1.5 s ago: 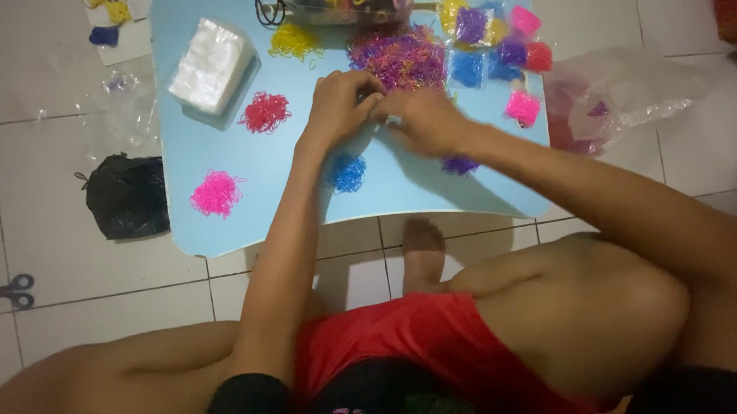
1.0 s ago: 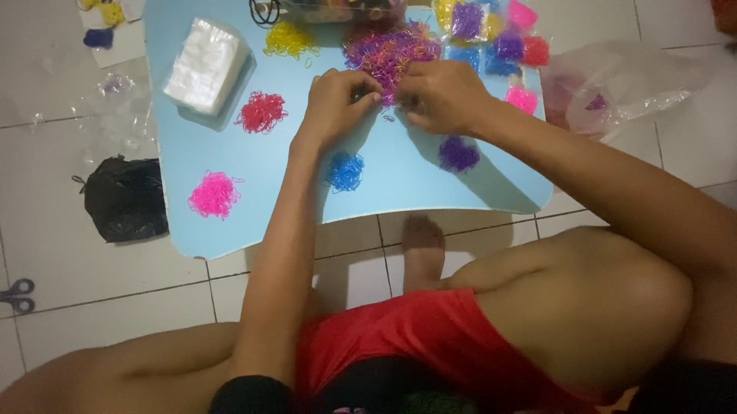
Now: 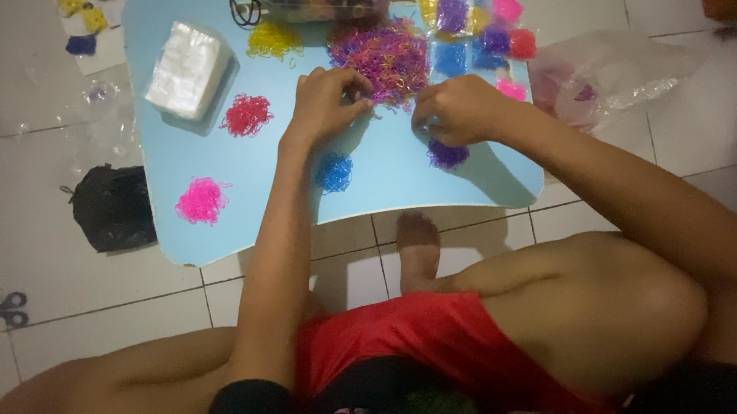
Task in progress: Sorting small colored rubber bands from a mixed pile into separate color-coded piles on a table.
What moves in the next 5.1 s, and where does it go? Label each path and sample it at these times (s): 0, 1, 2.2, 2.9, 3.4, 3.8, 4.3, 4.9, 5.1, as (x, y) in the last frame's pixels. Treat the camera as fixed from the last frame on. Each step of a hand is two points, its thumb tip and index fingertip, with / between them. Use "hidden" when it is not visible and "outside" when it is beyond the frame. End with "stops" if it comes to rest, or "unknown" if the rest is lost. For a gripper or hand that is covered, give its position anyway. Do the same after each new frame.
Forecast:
pink rubber band: hidden hidden hidden hidden (393, 92) (310, 128) (183, 182) hidden hidden
left hand: (369, 108)/(368, 95) (371, 109)/(372, 95) (368, 105)/(373, 94) (369, 103)/(371, 84) (390, 104)/(387, 96) (310, 78)/(304, 86) (166, 183)/(161, 186) (204, 170)/(184, 172) (235, 166)/(218, 164)
right hand: (441, 124)/(424, 126) (384, 107)/(391, 103) (449, 87)/(441, 83) (419, 108)/(418, 107) (401, 96)/(404, 94) (393, 87)/(392, 83) (398, 97)/(396, 92) stops

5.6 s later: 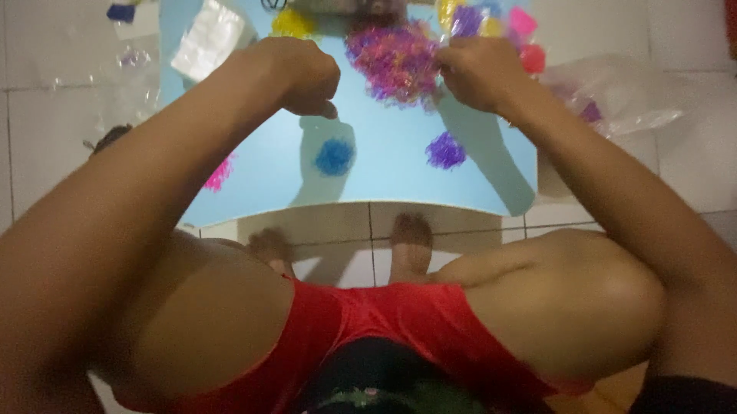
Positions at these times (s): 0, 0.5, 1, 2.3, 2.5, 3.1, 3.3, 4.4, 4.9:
left hand: (324, 112)/(313, 99) (324, 100)/(319, 96) (309, 133)/(314, 118) (363, 78)/(362, 67) (364, 71)/(360, 62) (322, 118)/(335, 102) (312, 125)/(333, 110) (317, 120)/(338, 106) (322, 117)/(337, 107)
right hand: (447, 66)/(442, 63) (450, 89)/(446, 85) (452, 80)/(455, 77) (433, 49)/(429, 50) (431, 52)/(429, 51) (441, 79)/(441, 71) (442, 70)/(439, 64) (423, 74)/(422, 68) (431, 49)/(428, 44)

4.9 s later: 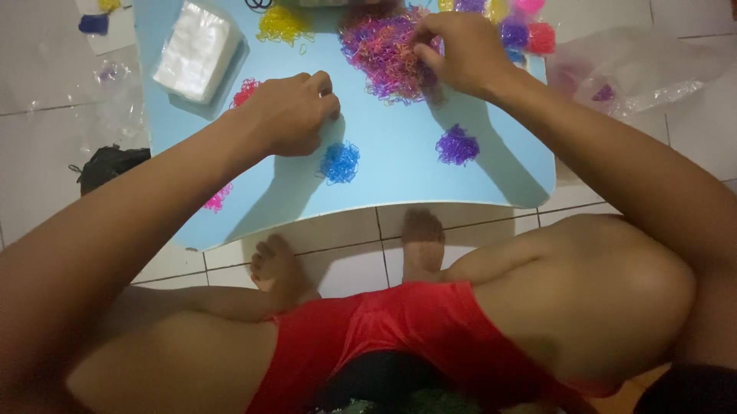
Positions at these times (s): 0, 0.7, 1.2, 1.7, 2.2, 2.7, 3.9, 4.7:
red rubber band: hidden hidden hidden hidden (362, 86) (271, 92) hidden hidden
left hand: (313, 125)/(328, 113) (312, 127)/(333, 123) (321, 125)/(333, 123) (328, 123)/(340, 116) (352, 93)/(353, 89) (263, 85)/(266, 80) (277, 112)/(284, 105) (332, 106)/(341, 76)
right hand: (419, 48)/(416, 44) (456, 81)/(445, 76) (440, 93)/(435, 92) (416, 99)/(419, 95) (372, 90)/(374, 86) (404, 64)/(406, 65) (405, 105)/(399, 101) (368, 78)/(363, 82)

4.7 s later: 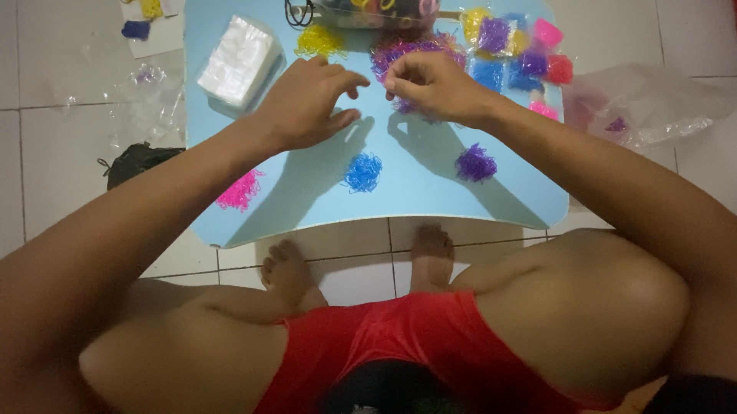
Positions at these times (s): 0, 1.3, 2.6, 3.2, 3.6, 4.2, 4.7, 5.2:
left hand: (352, 113)/(363, 85) (374, 127)/(372, 115) (328, 84)/(333, 76) (341, 181)/(359, 169) (342, 172)/(367, 170) (349, 174)/(373, 170) (350, 178)/(372, 169) (384, 130)/(384, 113)
right hand: (389, 88)/(384, 91) (391, 113)/(395, 105) (446, 81)/(438, 79) (458, 108)/(452, 104) (444, 99)/(438, 95) (432, 98)/(436, 95) (435, 87)/(433, 77) (420, 96)/(419, 74)

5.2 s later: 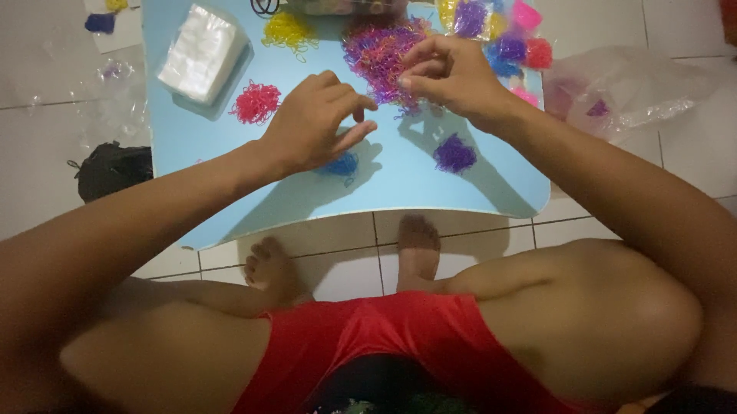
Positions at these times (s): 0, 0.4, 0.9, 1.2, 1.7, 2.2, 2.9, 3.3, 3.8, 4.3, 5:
small blue rubber band: (400, 82) (387, 93) (386, 91) (377, 99) (345, 143) hidden hidden hidden hidden hidden hidden
purple rubber band: hidden hidden (405, 112) (405, 112) (405, 112) (405, 112) (406, 130) hidden hidden hidden hidden
left hand: (370, 124)/(370, 107) (384, 98)/(375, 98) (381, 91)/(378, 91) (371, 101)/(373, 104) (334, 140)/(334, 139) (339, 196)/(363, 161) (335, 165)/(351, 161) (359, 187)/(358, 159) (343, 185)/(354, 169) (300, 124)/(305, 104) (359, 188)/(363, 135)
right hand: (408, 88)/(405, 64) (392, 98)/(393, 86) (392, 101)/(394, 86) (395, 94)/(394, 82) (423, 89)/(422, 84) (429, 74)/(432, 70) (414, 125)/(411, 131) (436, 158)/(435, 141) (439, 168)/(434, 160) (427, 126)/(420, 116) (456, 63)/(450, 56)

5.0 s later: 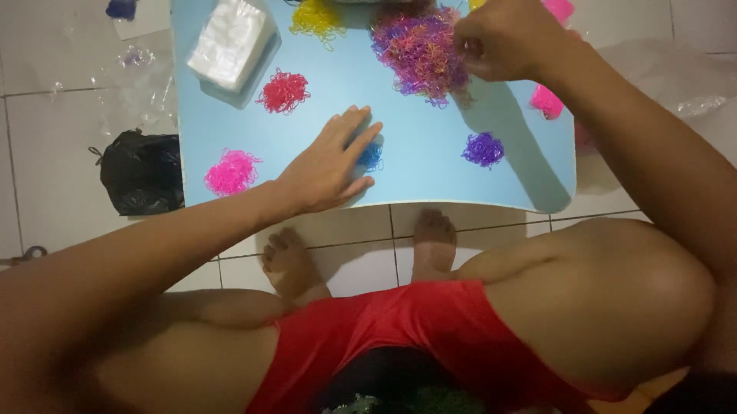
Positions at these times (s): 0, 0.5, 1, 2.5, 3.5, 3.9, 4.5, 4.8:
left hand: (371, 179)/(377, 126) (366, 184)/(381, 128) (367, 183)/(383, 131) (242, 170)/(238, 155) (303, 181)/(301, 163) stops
right hand: (472, 53)/(467, 45) (456, 96)/(444, 84) (464, 96)/(458, 86) (428, 56)/(426, 51) (424, 85)/(420, 78) (430, 82)/(425, 80) (427, 80)/(428, 72) (425, 79)/(432, 81)

